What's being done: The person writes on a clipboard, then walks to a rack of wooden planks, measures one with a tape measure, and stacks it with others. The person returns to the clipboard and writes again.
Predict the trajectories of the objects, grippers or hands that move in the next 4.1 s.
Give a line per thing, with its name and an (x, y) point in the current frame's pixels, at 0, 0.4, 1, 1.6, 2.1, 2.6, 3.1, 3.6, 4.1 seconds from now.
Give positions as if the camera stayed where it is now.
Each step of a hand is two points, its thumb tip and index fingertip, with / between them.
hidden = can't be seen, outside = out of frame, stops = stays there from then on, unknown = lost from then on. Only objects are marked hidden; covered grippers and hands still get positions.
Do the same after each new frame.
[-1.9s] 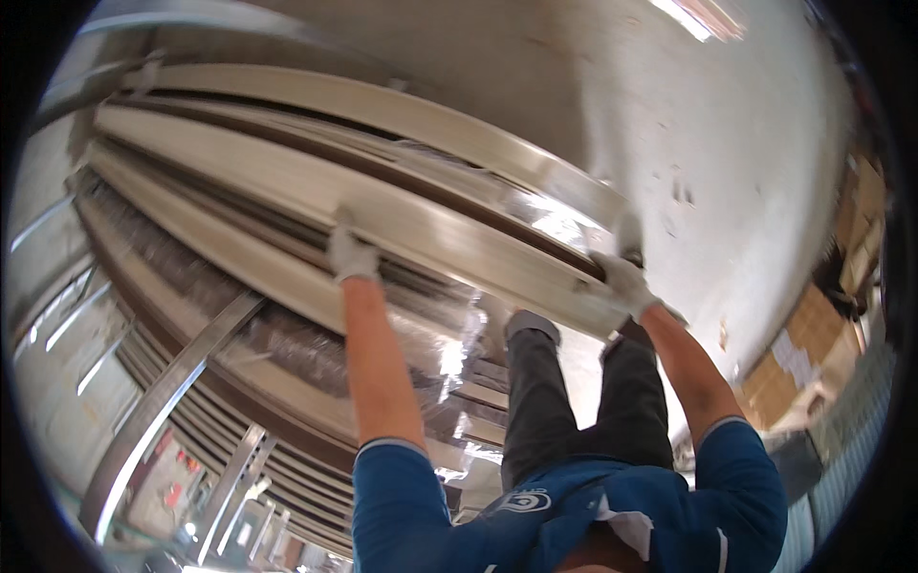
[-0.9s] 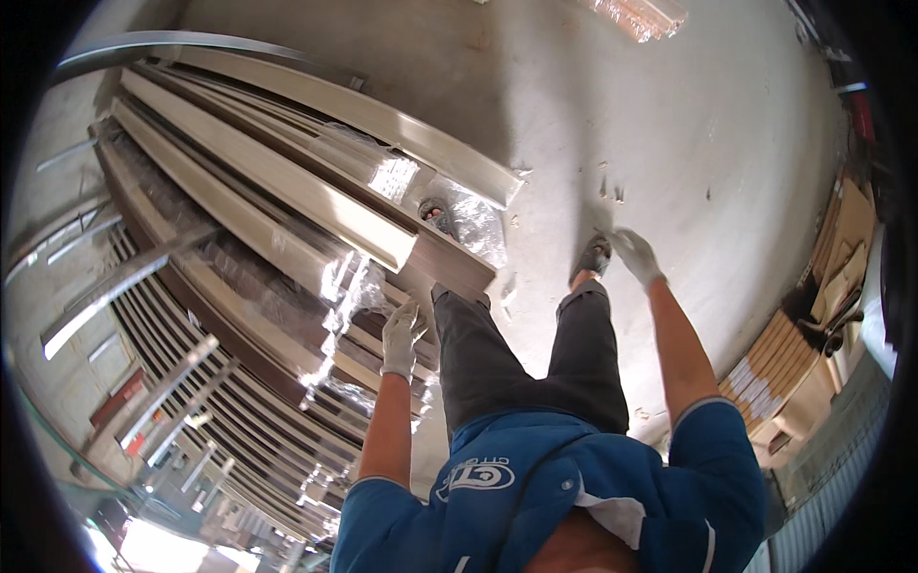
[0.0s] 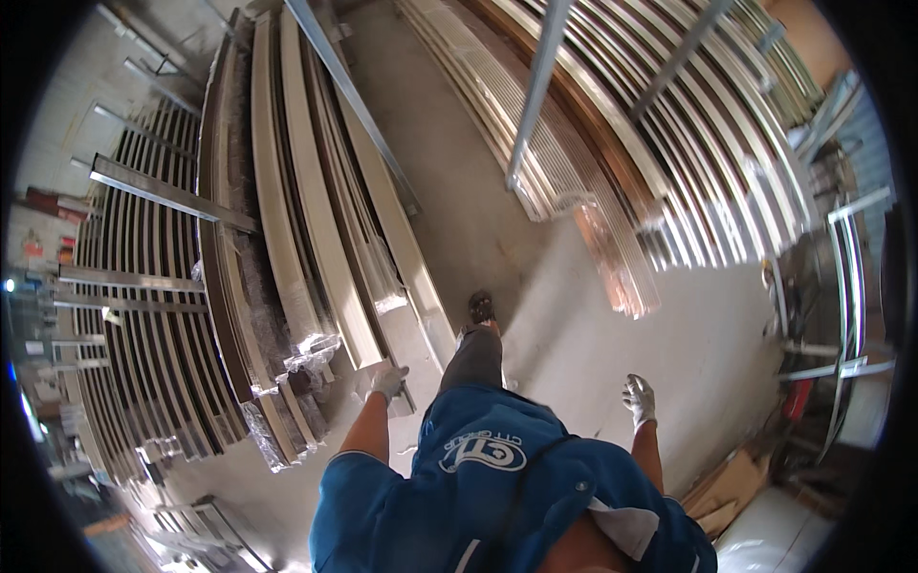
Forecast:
long beige wooden plank: (314, 201) (314, 201) (314, 201) (314, 201) (314, 201) (314, 201) (314, 201) (314, 201) (302, 58)
left hand: (409, 366)/(406, 372) (397, 215)/(400, 214) (390, 72)/(382, 78) (331, 29)/(328, 39) outside outside outside outside/(304, 0) (297, 12)/(304, 16)
right hand: (626, 380)/(626, 379) (618, 239)/(617, 245) (425, 45)/(431, 54) (439, 8)/(446, 12) outside outside outside outside (284, 9)/(289, 13)

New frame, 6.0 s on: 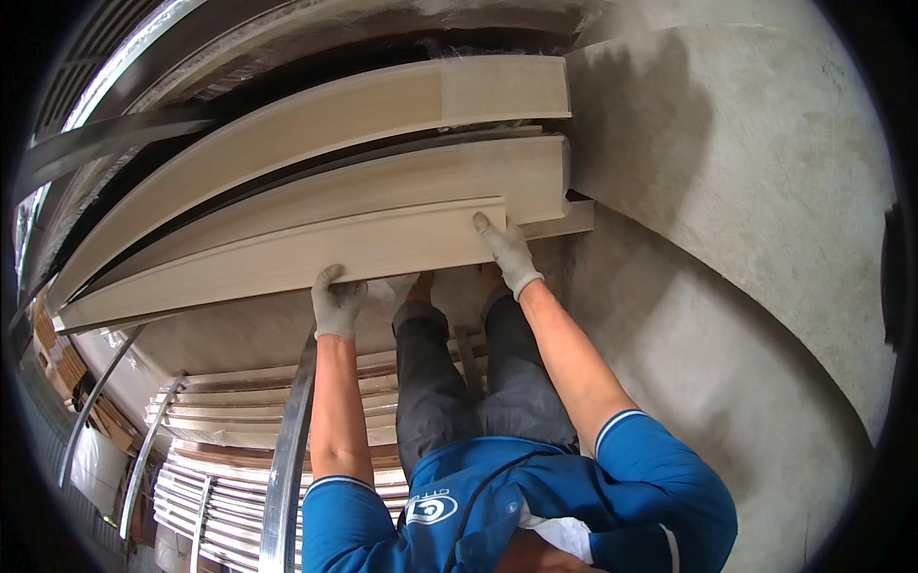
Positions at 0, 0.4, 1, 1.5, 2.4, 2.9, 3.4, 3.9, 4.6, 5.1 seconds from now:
long beige wooden plank: (280, 262) (244, 256) (260, 233) (325, 227) (335, 213) (269, 230) (162, 240) stops
left hand: (335, 269)/(334, 262) (343, 263)/(342, 256) (444, 214)/(433, 202) (432, 215)/(432, 210) (409, 210)/(410, 208) (411, 262)/(415, 256) (358, 384)/(356, 377) (376, 426)/(375, 418) (297, 485)/(298, 479) (229, 463)/(233, 455)
right hand: (475, 217)/(483, 212) (483, 206)/(489, 196) (566, 165)/(560, 157) (568, 172)/(562, 170) (553, 163)/(549, 162) (541, 156)/(538, 154) (584, 159)/(594, 150) (527, 296)/(530, 278) (247, 460)/(248, 444) (269, 424)/(285, 414)

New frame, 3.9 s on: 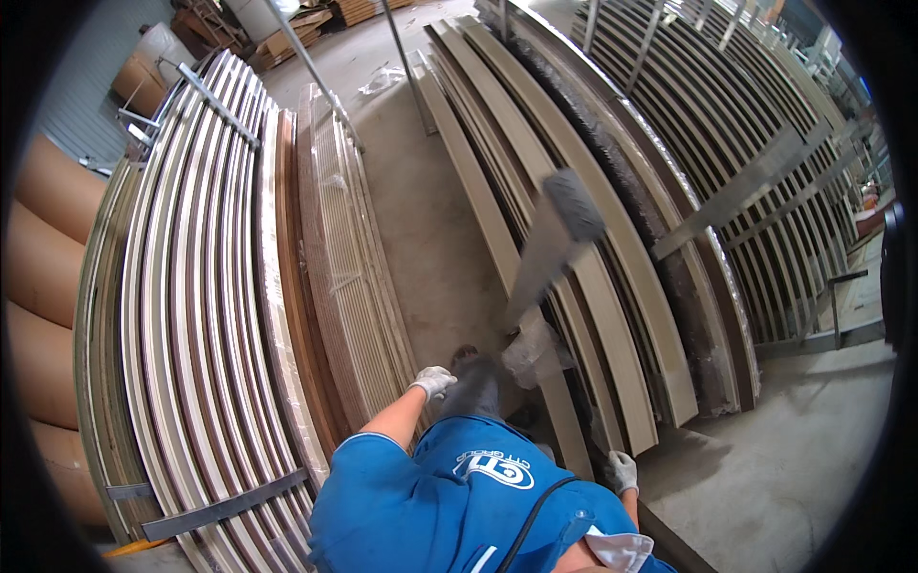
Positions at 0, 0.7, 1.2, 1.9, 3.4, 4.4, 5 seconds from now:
left hand: (455, 378)/(452, 375) (317, 270)/(320, 272) (348, 196)/(350, 203) (357, 119)/(360, 124) (320, 99)/(319, 101) (323, 40)/(324, 45) (336, 9)/(335, 15)
right hand: (609, 451)/(609, 451) (454, 253)/(462, 258) (460, 278)/(463, 294) (440, 193)/(438, 205) (378, 37)/(383, 41) (399, 18)/(402, 24) (383, 18)/(382, 24)

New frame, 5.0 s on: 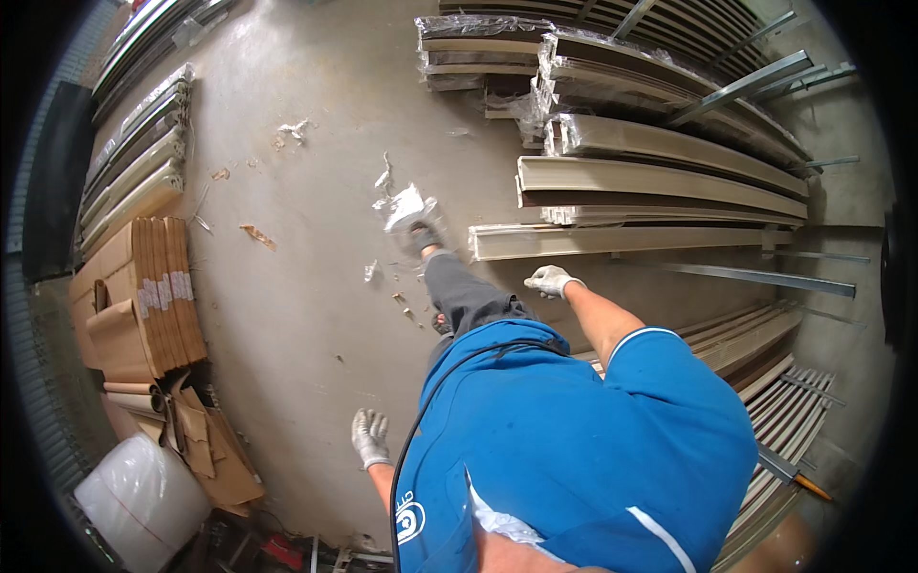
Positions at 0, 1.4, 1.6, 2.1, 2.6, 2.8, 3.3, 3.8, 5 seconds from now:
left hand: (360, 414)/(361, 411) (211, 90)/(216, 102) (240, 56)/(243, 62) (269, 16)/(272, 17) outside outside outside outside outside
right hand: (523, 282)/(531, 286) (375, 73)/(383, 84) (379, 62)/(381, 69) outside outside outside outside outside outside

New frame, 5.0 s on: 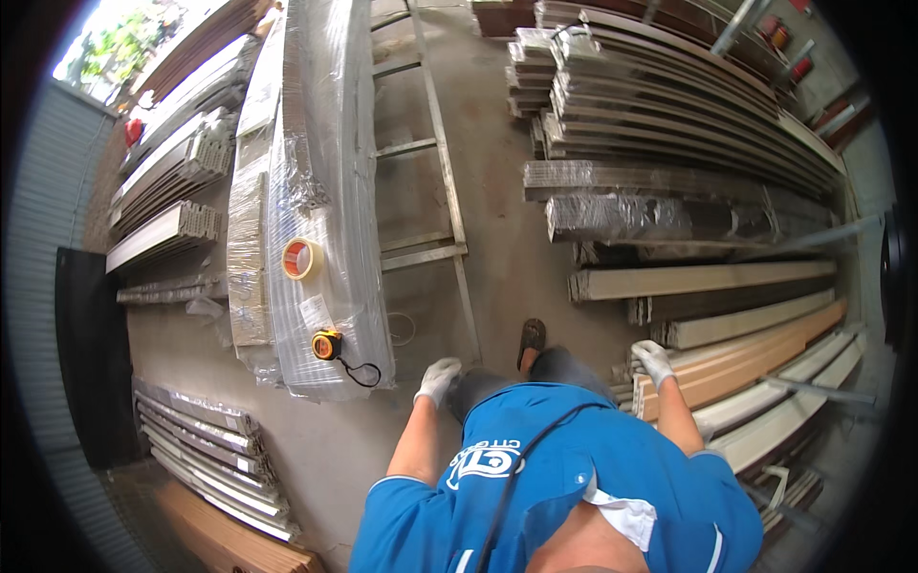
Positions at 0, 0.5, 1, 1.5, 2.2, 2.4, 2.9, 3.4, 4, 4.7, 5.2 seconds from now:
left hand: (460, 366)/(460, 363) (475, 260)/(475, 261) (433, 88)/(435, 92) (404, 92)/(402, 98) (363, 37)/(337, 35) (363, 45)/(336, 40) outside outside outside outside outside
right hand: (633, 347)/(633, 349) (644, 278)/(647, 289) (616, 71)/(625, 71) (614, 12)/(622, 10) outside outside outside outside outside outside outside

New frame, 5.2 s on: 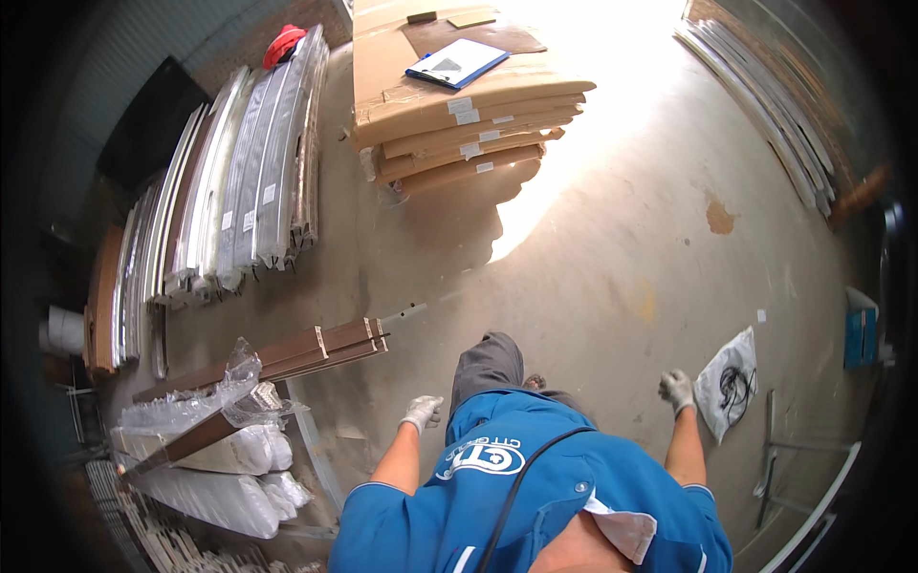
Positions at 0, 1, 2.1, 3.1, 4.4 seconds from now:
blue pen: hidden (419, 60) (419, 60) (416, 63) (482, 43)
left hand: (442, 399)/(439, 402) (443, 84)/(431, 95) (430, 69)/(439, 85) (451, 77)/(445, 80) (443, 82)/(434, 89)
right hand: (662, 374)/(662, 377) (656, 183)/(658, 187) (456, 62)/(450, 60) (424, 57)/(419, 56) (489, 44)/(492, 48)

